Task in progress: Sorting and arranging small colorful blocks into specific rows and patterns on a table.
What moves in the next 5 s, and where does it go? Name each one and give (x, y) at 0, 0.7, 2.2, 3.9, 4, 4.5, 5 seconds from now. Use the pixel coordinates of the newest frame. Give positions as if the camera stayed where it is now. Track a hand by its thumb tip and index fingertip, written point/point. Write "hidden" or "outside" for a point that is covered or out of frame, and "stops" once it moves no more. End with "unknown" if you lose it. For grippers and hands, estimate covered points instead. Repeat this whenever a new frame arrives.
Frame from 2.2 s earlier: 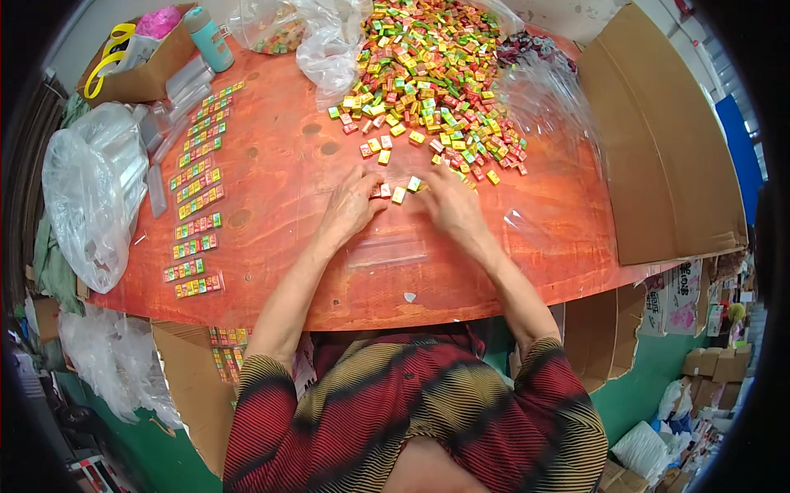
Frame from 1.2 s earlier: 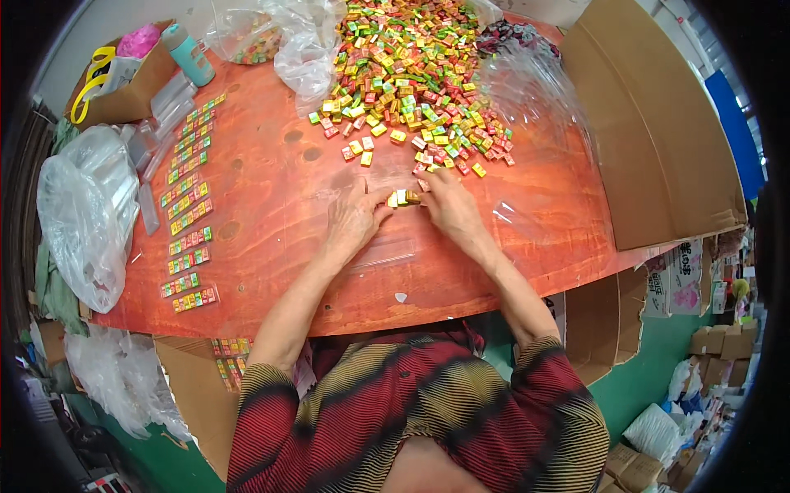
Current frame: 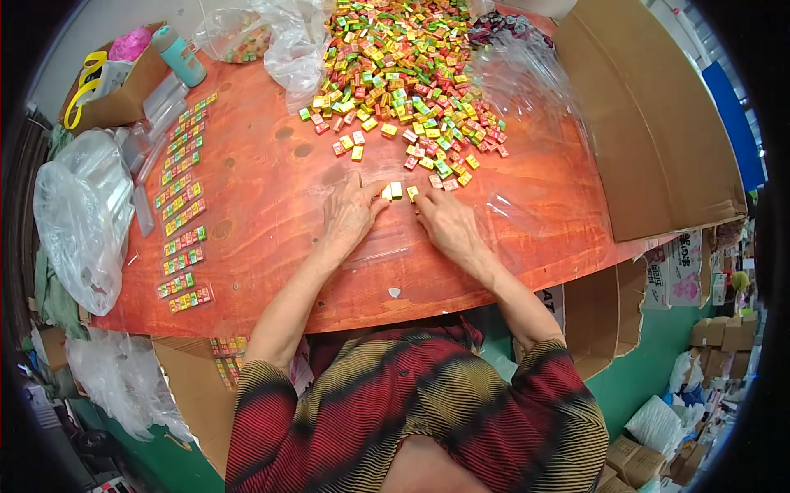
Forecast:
row of colorful blocks: (395, 191) (402, 192) (397, 193) (361, 257) (356, 257) (348, 253) (321, 243)
clear plastic tray: (375, 249) (375, 249) (375, 249) (355, 258) (353, 257) (349, 250) (319, 244)
clear plastic tray: (510, 216) (510, 216) (510, 216) (510, 216) (510, 216) (510, 216) (479, 230)
left hand: (386, 204)/(385, 184) (386, 205)/(385, 186) (386, 205)/(385, 185) (351, 273)/(341, 250) (349, 272)/(337, 247) (343, 273)/(332, 243) (340, 270)/(329, 236)
right hand: (426, 214)/(425, 200) (429, 202)/(434, 184) (422, 206)/(422, 182) (397, 280)/(385, 254) (398, 276)/(384, 254) (372, 293)/(370, 252) (465, 251)/(468, 229)

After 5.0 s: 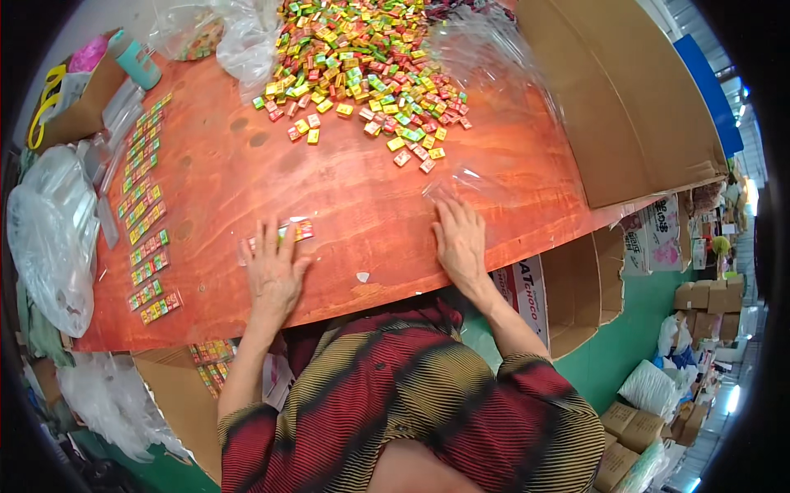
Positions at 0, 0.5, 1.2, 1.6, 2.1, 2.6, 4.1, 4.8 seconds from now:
row of colorful blocks: (284, 234) (240, 238) (226, 215) (218, 203) (211, 205) stops
row of colorful blocks: hidden hidden hidden hidden hidden (350, 165) (349, 174) (359, 186)
clear plastic tray: (281, 235) (244, 242) (226, 218) (217, 205) stops
clear plastic tray: (444, 205) (374, 228) (336, 237) (352, 247) stops
left hand: (306, 261)/(292, 227) (369, 265)/(362, 222) unknown
right hand: (434, 228)/(434, 206) (472, 188)/(473, 176) (369, 260)/(361, 231) (373, 249)/(366, 217) (365, 191)/(361, 165) (369, 151)/(365, 142) (386, 187)/(384, 173) (411, 182)/(416, 163)

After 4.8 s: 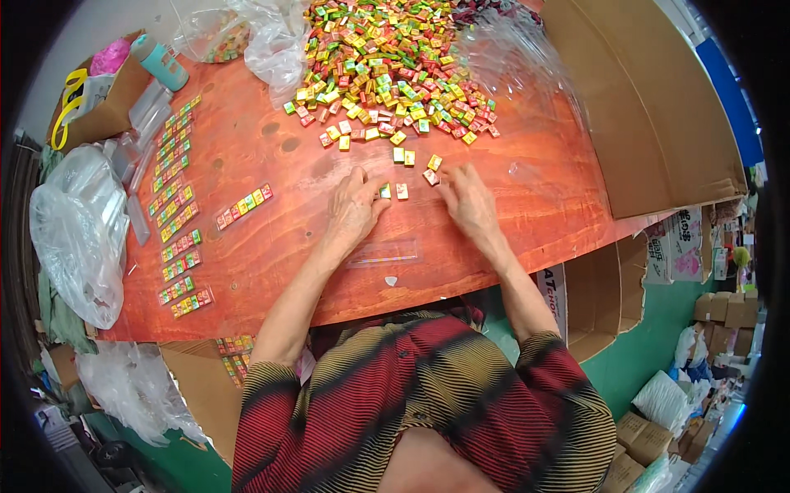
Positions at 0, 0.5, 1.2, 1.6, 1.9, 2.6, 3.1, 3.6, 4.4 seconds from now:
row of colorful blocks: (389, 191) (395, 192) (406, 189) (408, 190) (408, 189) (411, 189) (414, 190) (403, 217) (369, 254)
left hand: (388, 205)/(387, 181) (395, 205)/(395, 181) (396, 201)/(395, 184) (398, 200)/(398, 182) (398, 200)/(399, 182) (402, 201)/(403, 182) (401, 203)/(404, 180) (393, 228)/(394, 208) (373, 290)/(355, 250)
right hand: (440, 188)/(445, 169) (436, 193)/(439, 179) (456, 191)/(461, 170) (447, 201)/(447, 180) (458, 198)/(460, 177) (444, 175)/(451, 164) (435, 207)/(439, 176) (413, 229)/(410, 208) (394, 306)/(396, 252)

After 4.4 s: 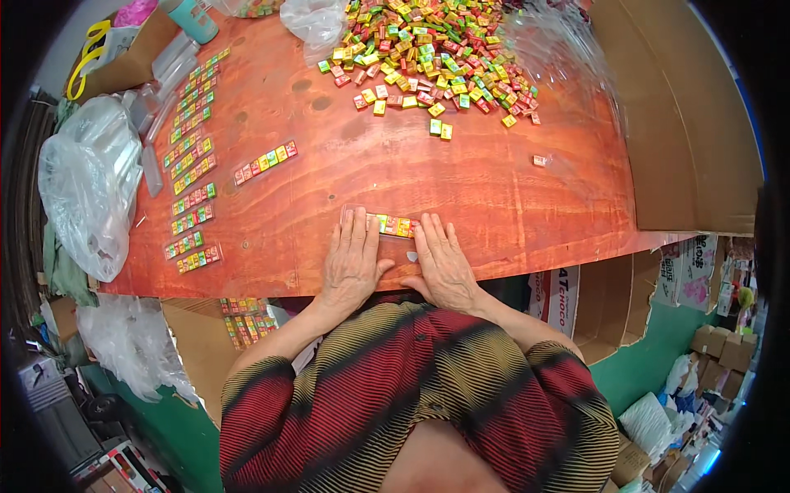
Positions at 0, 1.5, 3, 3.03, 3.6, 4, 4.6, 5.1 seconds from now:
row of colorful blocks: (393, 226) (267, 220) (257, 217) (257, 217) (255, 208) (249, 177) stops
clear plastic tray: (390, 227) (270, 220) (260, 217) (260, 216) (255, 206) (249, 174) stops
left hand: (390, 263)/(377, 219) (317, 225)/(305, 194) (318, 230)/(296, 196) (315, 228)/(293, 195) (302, 197)/(275, 168) (351, 203)/(331, 161) (393, 213)/(380, 172) (402, 177)/(399, 143)
right hand: (409, 283)/(420, 227) (504, 204)/(506, 201) (444, 237)/(459, 196) (444, 237)/(458, 196) (415, 254)/(414, 215) (450, 232)/(448, 197) (513, 130)/(535, 109) (441, 98)/(457, 78)

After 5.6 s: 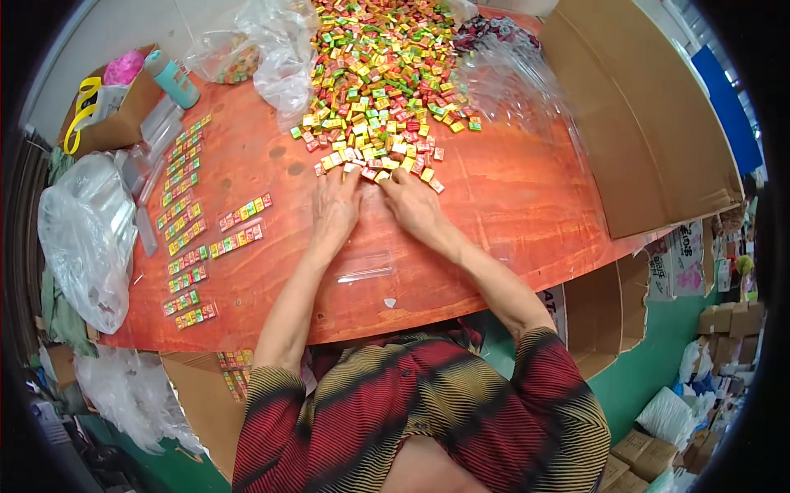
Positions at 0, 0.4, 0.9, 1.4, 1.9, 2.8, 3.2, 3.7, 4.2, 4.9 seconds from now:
row of colorful blocks: hidden (358, 198) (367, 205) (379, 202) (398, 203) (414, 199) (411, 200) (399, 198) (356, 257) (343, 268)
clear plastic tray: (360, 266) (360, 266) (360, 266) (360, 266) (360, 266) (360, 266) (360, 266) (360, 266) (350, 268) (341, 275)
left hand: (355, 195)/(356, 169) (358, 208)/(358, 193) (369, 216)/(361, 202) (389, 218)/(383, 185) (400, 217)/(400, 191) (402, 215)/(409, 191) (400, 216)/(405, 192) (393, 210)/(398, 190) (351, 275)/(343, 250) (352, 298)/(328, 262)
right hand: (394, 194)/(388, 182) (392, 189)/(388, 184) (383, 209)/(384, 202) (400, 200)/(393, 188) (419, 206)/(412, 193) (433, 179)/(438, 167) (428, 205)/(426, 186) (414, 206)/(409, 192) (387, 276)/(378, 251) (385, 285)/(370, 266)

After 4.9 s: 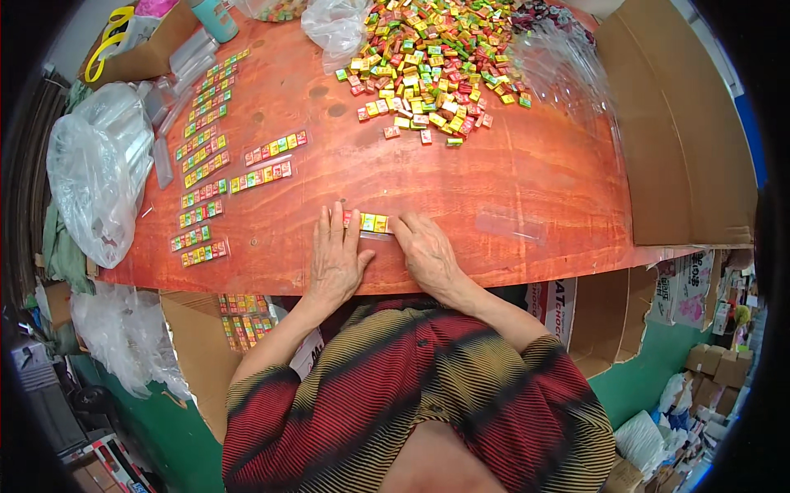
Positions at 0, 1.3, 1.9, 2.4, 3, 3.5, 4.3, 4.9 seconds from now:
row of colorful blocks: (368, 222) (300, 205) stops
row of colorful blocks: hidden hidden hidden (425, 161) (429, 156) (438, 165) (427, 173) (435, 174)
clear plastic tray: (368, 227) (302, 203) stops
left hand: (372, 254)/(354, 213) (394, 144)/(393, 136) (405, 175)/(400, 159) (427, 174)/(426, 147) (429, 161)/(434, 146) (432, 175)/(439, 160) (432, 189)/(435, 156) (432, 185)/(434, 166)
right hand: (410, 245)/(397, 223) (411, 146)/(408, 137) (427, 164)/(428, 160) (459, 169)/(459, 149) (464, 173)/(469, 163) (451, 175)/(455, 162) (437, 173)/(430, 151) (452, 174)/(453, 166)

